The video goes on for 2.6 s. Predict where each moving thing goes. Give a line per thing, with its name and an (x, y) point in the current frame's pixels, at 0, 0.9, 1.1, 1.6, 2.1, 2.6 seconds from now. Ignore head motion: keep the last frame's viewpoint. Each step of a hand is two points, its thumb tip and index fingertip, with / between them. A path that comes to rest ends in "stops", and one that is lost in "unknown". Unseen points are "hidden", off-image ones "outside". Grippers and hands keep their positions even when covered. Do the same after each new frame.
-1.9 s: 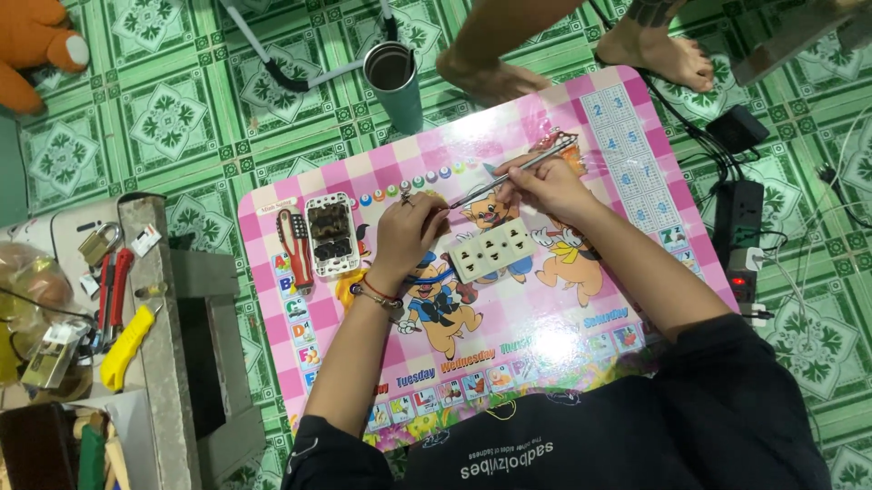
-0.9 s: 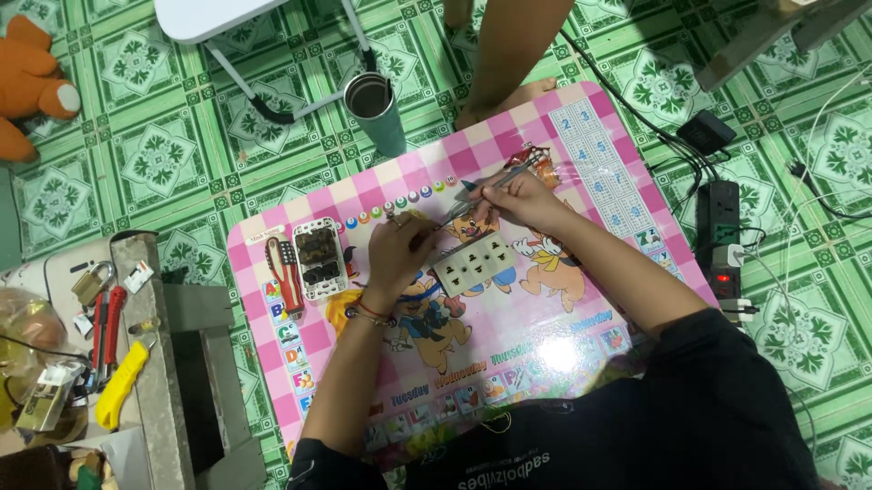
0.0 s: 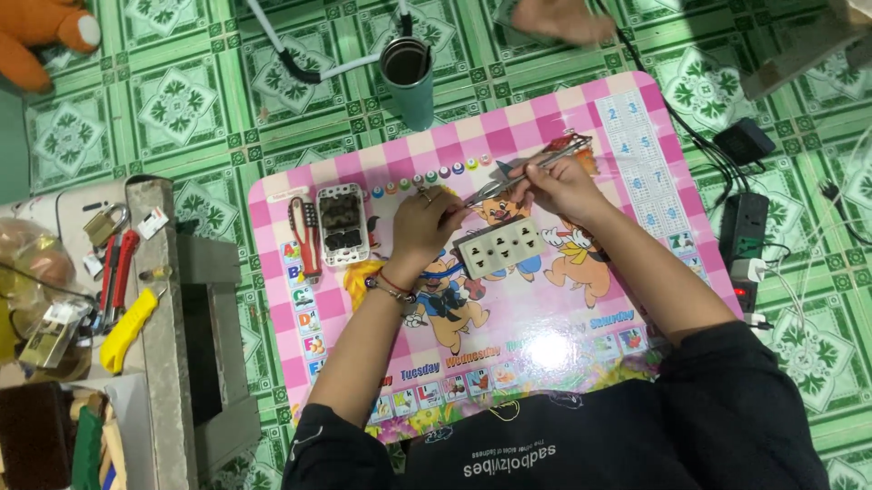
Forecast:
long thin metal tool: (525, 174) (529, 180) (531, 182) (550, 165) (554, 156) (552, 152)
left hand: (469, 209)/(460, 207) (471, 210)/(461, 209) (471, 205)/(460, 205) (417, 294)/(430, 293) (458, 436)/(421, 461) (419, 486)/(422, 459)
right hand: (526, 169)/(512, 175) (500, 194)/(491, 187) (500, 193)/(491, 189) (524, 172)/(512, 174) (532, 160)/(524, 170) (531, 155)/(518, 163)

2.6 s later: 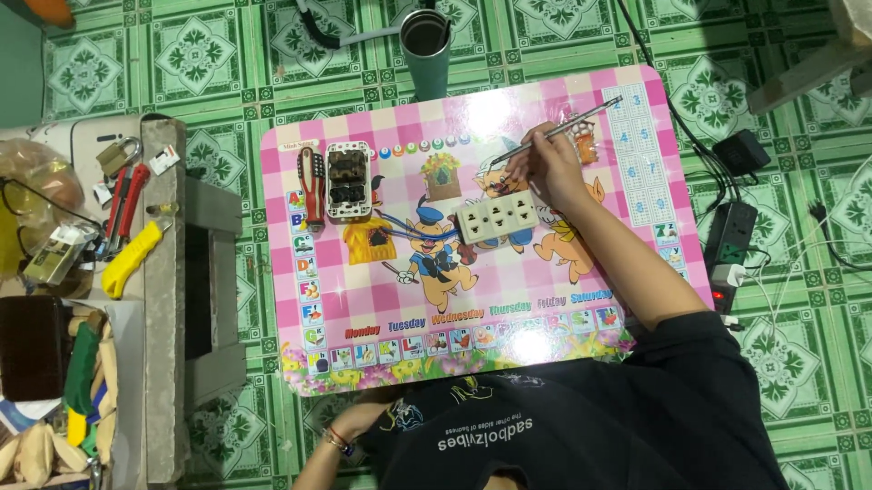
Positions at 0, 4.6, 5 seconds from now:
left hand: (394, 437)/(399, 415) (412, 484)/(418, 467) (413, 404)/(417, 396)

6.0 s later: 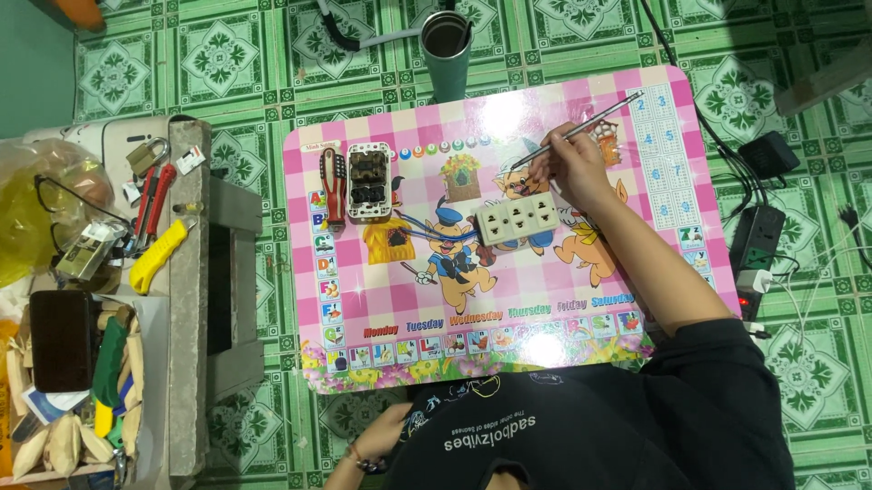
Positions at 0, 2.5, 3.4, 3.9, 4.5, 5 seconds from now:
long thin metal tool: (575, 131) (610, 132) (610, 166) (570, 157) (571, 156) (571, 172)
cream three-outlet socket with blue wires: (516, 218) (516, 218) (516, 218) (503, 233) stops
right hand: (551, 136)/(544, 146) (596, 131)/(584, 142) (581, 175)/(574, 186) (538, 179)/(540, 188) (540, 183)/(542, 190) (532, 202)/(536, 205)

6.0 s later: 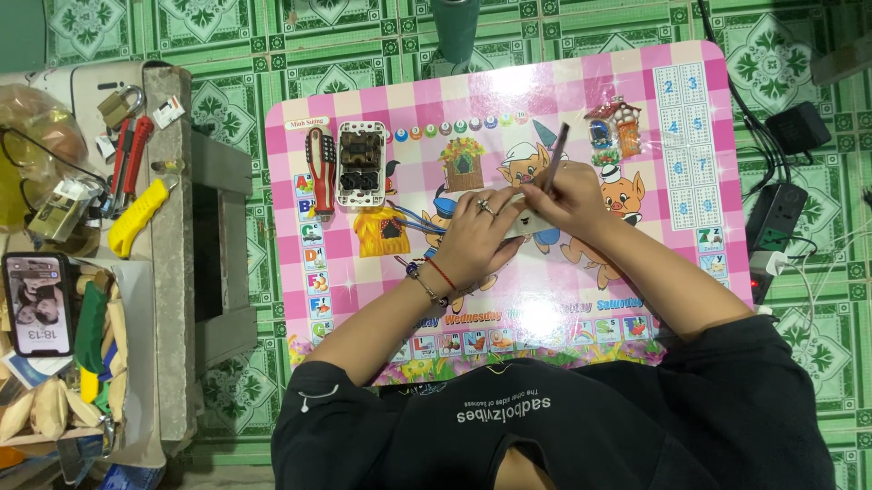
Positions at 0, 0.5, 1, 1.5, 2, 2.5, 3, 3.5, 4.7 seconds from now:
long thin metal tool: (553, 166) (570, 167) (584, 185) (572, 178) (582, 176) (578, 174) (573, 174) (571, 170) (555, 191)
right hand: (523, 189)/(537, 198) (542, 190)/(547, 191) (554, 200)/(540, 191) (551, 192)/(543, 188) (562, 193)/(545, 180) (553, 187)/(556, 185) (551, 188)/(553, 184) (545, 188)/(549, 187) (536, 197)/(545, 200)

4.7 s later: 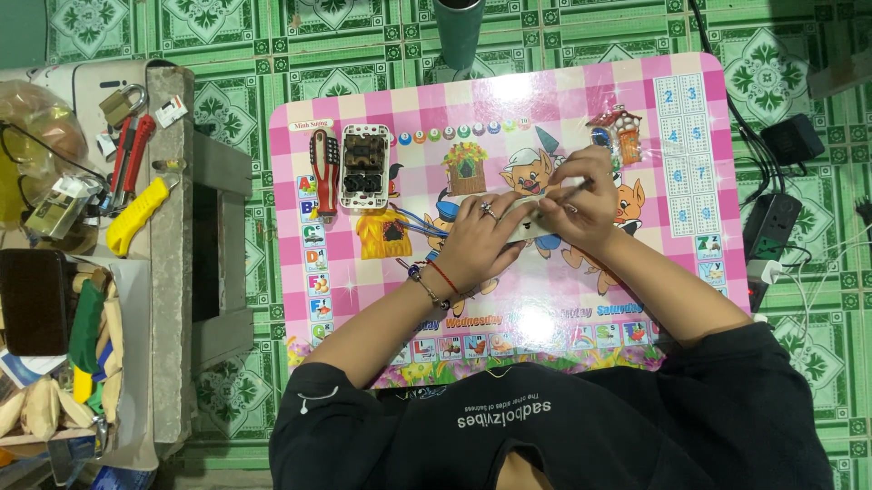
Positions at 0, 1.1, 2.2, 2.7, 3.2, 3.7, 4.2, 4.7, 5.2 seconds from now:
long thin metal tool: (559, 195) (584, 174) (574, 193) (586, 191) (581, 198) (582, 193) (585, 193) (575, 200) (574, 195)
left hand: (527, 241)/(534, 203) (524, 241)/(533, 202) (526, 241)/(536, 203) (526, 241)/(535, 205) (525, 241)/(534, 205) (524, 241)/(534, 205) (525, 241)/(534, 205) (522, 250)/(523, 218) (532, 251)/(537, 215)
right hand: (540, 200)/(548, 204) (549, 167)/(568, 203) (559, 200)/(563, 186) (577, 200)/(581, 184) (575, 208)/(582, 188) (583, 185)/(597, 172) (588, 191)/(603, 171) (581, 188)/(589, 176) (583, 185)/(592, 152)

